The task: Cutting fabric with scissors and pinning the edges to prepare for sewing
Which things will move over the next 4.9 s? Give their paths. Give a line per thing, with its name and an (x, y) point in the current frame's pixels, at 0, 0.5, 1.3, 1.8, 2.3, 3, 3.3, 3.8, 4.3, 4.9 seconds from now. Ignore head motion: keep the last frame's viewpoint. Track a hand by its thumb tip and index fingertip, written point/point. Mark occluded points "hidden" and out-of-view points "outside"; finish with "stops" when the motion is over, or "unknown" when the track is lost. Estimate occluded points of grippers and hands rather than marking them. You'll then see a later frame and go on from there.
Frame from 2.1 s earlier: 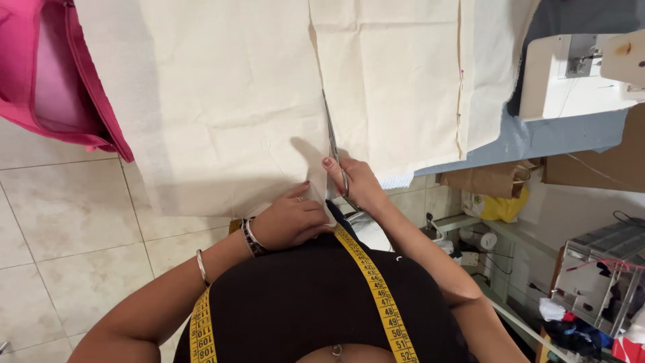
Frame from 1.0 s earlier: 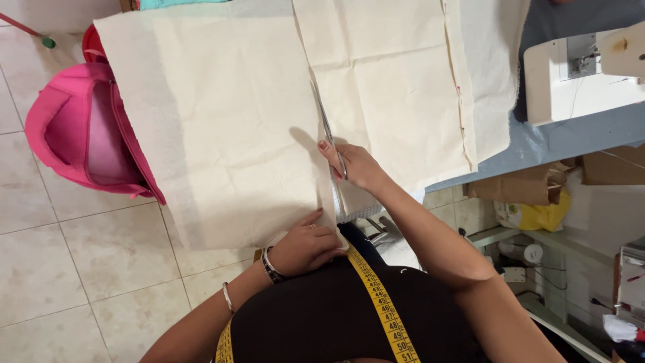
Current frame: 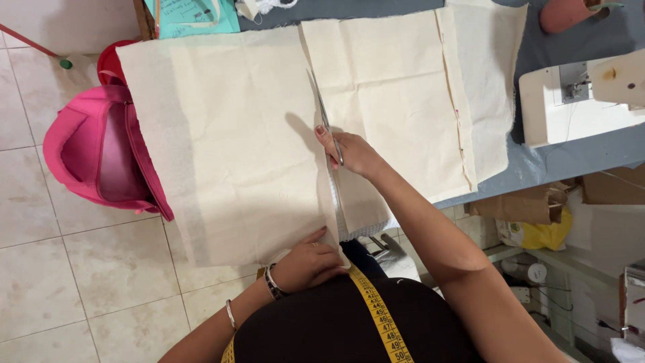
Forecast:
metal scissors: (326, 121) (319, 103) (316, 85) (310, 68) (307, 60) (453, 186) (469, 223) (509, 206) (514, 149) (517, 150)
plain cream fabric piece: (230, 146) (230, 149) (229, 153) (229, 152) (225, 151) (220, 191) (242, 183) (317, 192) (377, 164) (377, 164)
pinned cream fabric panel: (388, 113) (388, 113) (388, 113) (388, 113) (388, 113) (388, 113) (388, 113) (388, 113) (388, 113) (391, 132)
left hand: (346, 273)/(341, 266) (345, 271)/(339, 268) (344, 271)/(336, 269) (343, 268)/(332, 268) (341, 267)/(330, 268) (149, 229)/(136, 207) (193, 185)/(157, 169) (245, 200)/(235, 180) (344, 184)/(322, 172) (339, 161)/(329, 167)
right hand: (316, 126)/(328, 160) (308, 111)/(334, 146) (302, 91)/(329, 124) (294, 72)/(323, 106) (289, 66)/(323, 100) (438, 202)/(445, 222) (453, 239)/(459, 257) (496, 219)/(502, 233) (526, 174)/(531, 169) (508, 161)/(504, 151)

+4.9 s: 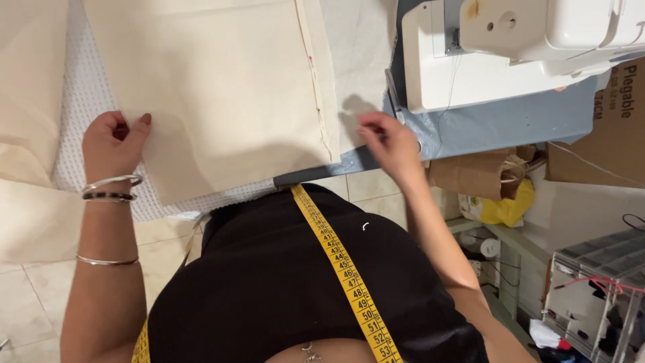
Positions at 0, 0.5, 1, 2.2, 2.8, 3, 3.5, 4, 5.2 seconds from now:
pinned cream fabric panel: (222, 86) (225, 67) (209, 85) (252, 93) (234, 110) (234, 109) (235, 112) (234, 109) (250, 101)
left hand: (145, 119)/(135, 127) (139, 102)/(125, 84) (100, 100)/(89, 73) (214, 98)/(213, 89) (190, 183)/(197, 168) (176, 172)/(182, 158) (159, 135)/(155, 130) (160, 102)/(162, 94) unknown
right hand: (364, 131)/(362, 117) (318, 68)/(327, 57) (308, 105)/(315, 91) (289, 186)/(289, 179) (291, 144)/(289, 141) (301, 132)/(302, 131) (297, 98)/(298, 90) unknown

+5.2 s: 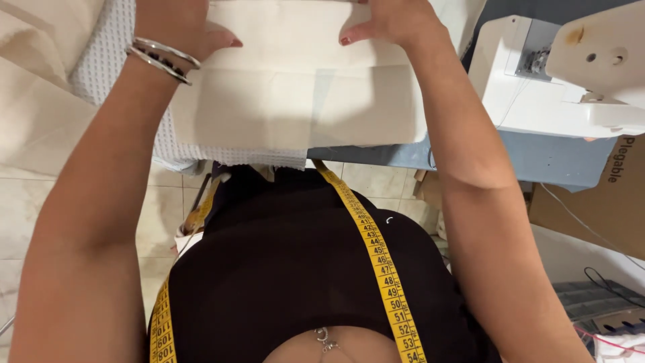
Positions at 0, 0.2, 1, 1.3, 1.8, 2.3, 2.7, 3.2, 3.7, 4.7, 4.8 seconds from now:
pinned cream fabric panel: (300, 63) (298, 59) (294, 75) (294, 77) (293, 79) (292, 74) (294, 70) (294, 70) (295, 73) stops
right hand: (344, 44)/(356, 2) (349, 42)/(358, 13) (348, 147)/(349, 139) (341, 142)/(342, 139) (346, 135)/(347, 133) (349, 124)/(354, 119) (348, 123)/(355, 118) (349, 123)/(355, 118) (342, 130)/(344, 122) (361, 130)/(356, 124) (360, 134)/(356, 126)

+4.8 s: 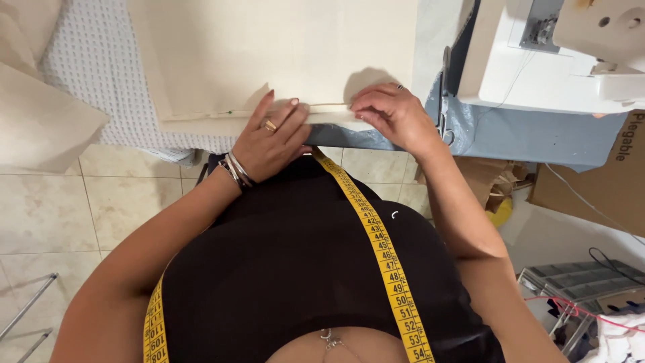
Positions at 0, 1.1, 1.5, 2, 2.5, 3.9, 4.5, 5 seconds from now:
left hand: (317, 147)/(308, 124) (320, 98)/(303, 96) (321, 97)/(303, 96) (318, 96)/(303, 95) (318, 100)/(307, 93) (206, 148)/(177, 107) (266, 129)/(266, 127) (267, 138)/(274, 138)
right hand: (354, 117)/(349, 109) (402, 87)/(392, 79) (336, 160)/(345, 101) (358, 152)/(374, 98) (305, 151)/(311, 92) (300, 149)/(299, 96) (315, 111)/(313, 102) (306, 83)/(306, 89)

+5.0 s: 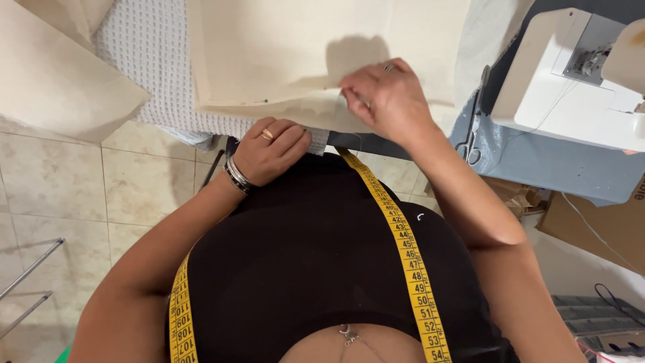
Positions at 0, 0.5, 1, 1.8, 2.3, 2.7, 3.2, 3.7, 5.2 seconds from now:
pinned cream fabric panel: (322, 55) (317, 54) (320, 57) (322, 55) (325, 55) (323, 53) (323, 58) (323, 58) (305, 39)
left hand: (301, 134)/(307, 135) (317, 134)/(319, 102) (308, 110)/(308, 91) (355, 155)/(368, 115) (364, 157)/(375, 114) (375, 161)/(392, 116) (378, 159)/(391, 116) (376, 160)/(385, 121) (188, 101)/(178, 101)
right hand: (347, 85)/(345, 91) (337, 60)/(336, 48) (364, 112)/(375, 107) (396, 111)/(408, 108) (418, 108)/(429, 107) (413, 114)/(421, 113) (373, 166)/(400, 117) (368, 143)/(366, 92) (247, 162)/(225, 117)

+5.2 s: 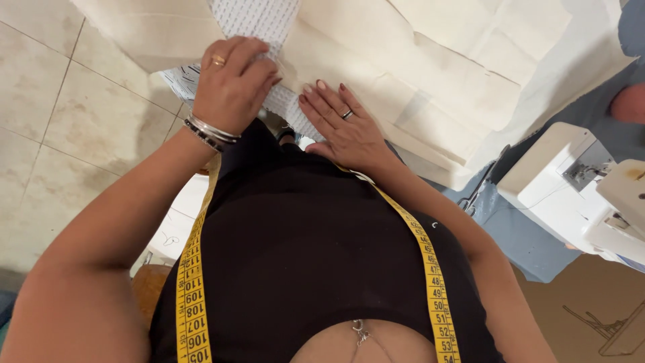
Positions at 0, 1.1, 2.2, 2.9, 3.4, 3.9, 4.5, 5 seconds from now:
pinned cream fabric panel: (413, 66) (416, 85) stops
left hand: (278, 71)/(270, 67) (289, 88)/(303, 73) (363, 160)/(388, 130) (399, 178)/(428, 149) (399, 178)/(427, 152) (399, 178)/(426, 152) (396, 177)/(423, 151) (370, 170)/(400, 134)
right hand: (301, 149)/(300, 99) (299, 150)/(303, 93) (398, 177)/(430, 128) (402, 192)/(434, 159) (405, 190)/(434, 161) (428, 195)/(449, 166) (463, 186)/(473, 169) (426, 134)/(435, 109)

